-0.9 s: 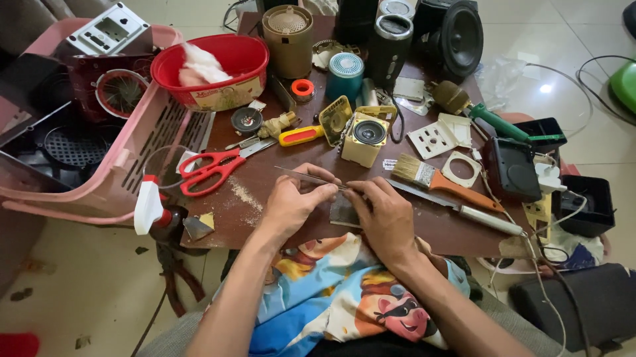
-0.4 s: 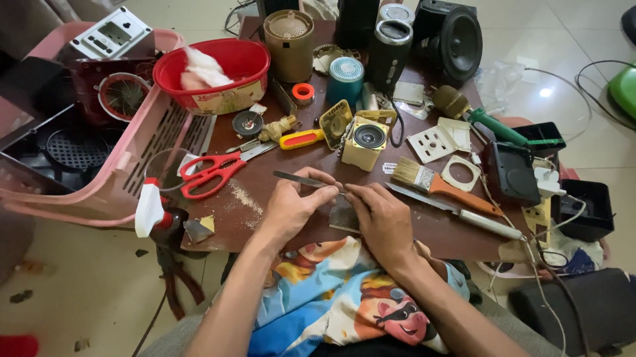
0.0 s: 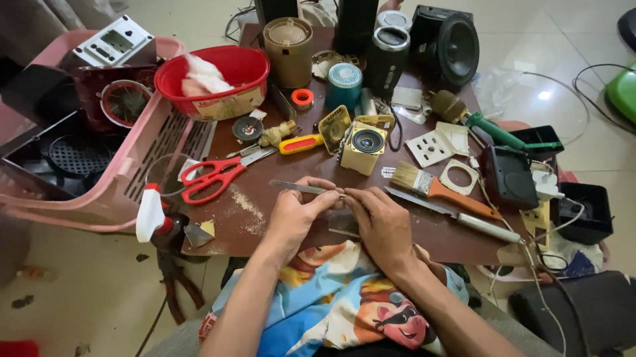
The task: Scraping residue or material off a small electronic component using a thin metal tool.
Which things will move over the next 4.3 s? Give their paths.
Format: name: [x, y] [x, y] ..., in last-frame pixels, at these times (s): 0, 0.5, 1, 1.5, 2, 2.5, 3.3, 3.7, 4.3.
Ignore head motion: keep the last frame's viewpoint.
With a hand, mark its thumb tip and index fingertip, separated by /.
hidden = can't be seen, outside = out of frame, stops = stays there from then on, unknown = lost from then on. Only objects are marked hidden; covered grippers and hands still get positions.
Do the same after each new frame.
thin flat metal blade: [306, 188] [309, 184] [311, 186] [312, 186] [308, 185] [307, 184] [308, 185] [302, 189] [336, 195]
small square grey metal plate: [343, 222] [343, 222] [343, 222] [343, 222] [343, 222] [343, 222] [343, 222] [351, 213] [358, 211]
left hand: [341, 196]/[340, 188] [336, 195]/[333, 185] [336, 197]/[332, 186] [334, 193]/[333, 184] [333, 194]/[331, 185] [334, 193]/[330, 183] [338, 196]/[335, 191] [325, 187]/[324, 188] [352, 199]/[350, 200]
right hand: [346, 198]/[343, 192] [347, 196]/[346, 194] [355, 194]/[347, 187] [360, 194]/[345, 186] [351, 200]/[348, 193] [347, 199]/[347, 194] [349, 199]/[350, 195] [344, 208]/[354, 191] [345, 224]/[366, 183]

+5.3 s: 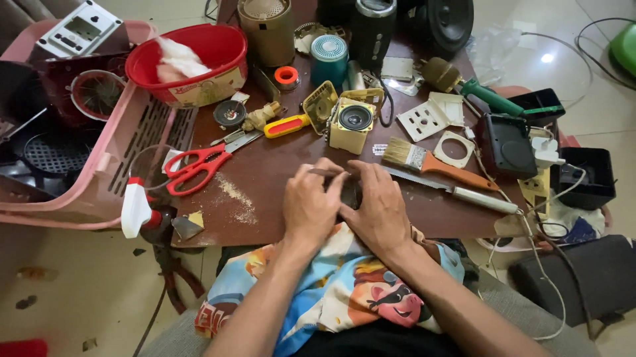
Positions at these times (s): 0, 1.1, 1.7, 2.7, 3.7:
thin flat metal blade: [328, 173] [316, 172] [300, 174] [315, 171] [332, 168]
small square grey metal plate: [351, 191] [343, 192] [334, 198] [341, 192] [344, 189]
left hand: [346, 177]/[340, 176] [333, 175]/[328, 175] [334, 180]/[328, 178] [330, 172]/[325, 173] [341, 187]/[339, 187]
right hand: [337, 206]/[350, 163] [332, 197]/[351, 159] [344, 189]/[337, 172] [331, 203]/[345, 177] [339, 193]/[351, 176]

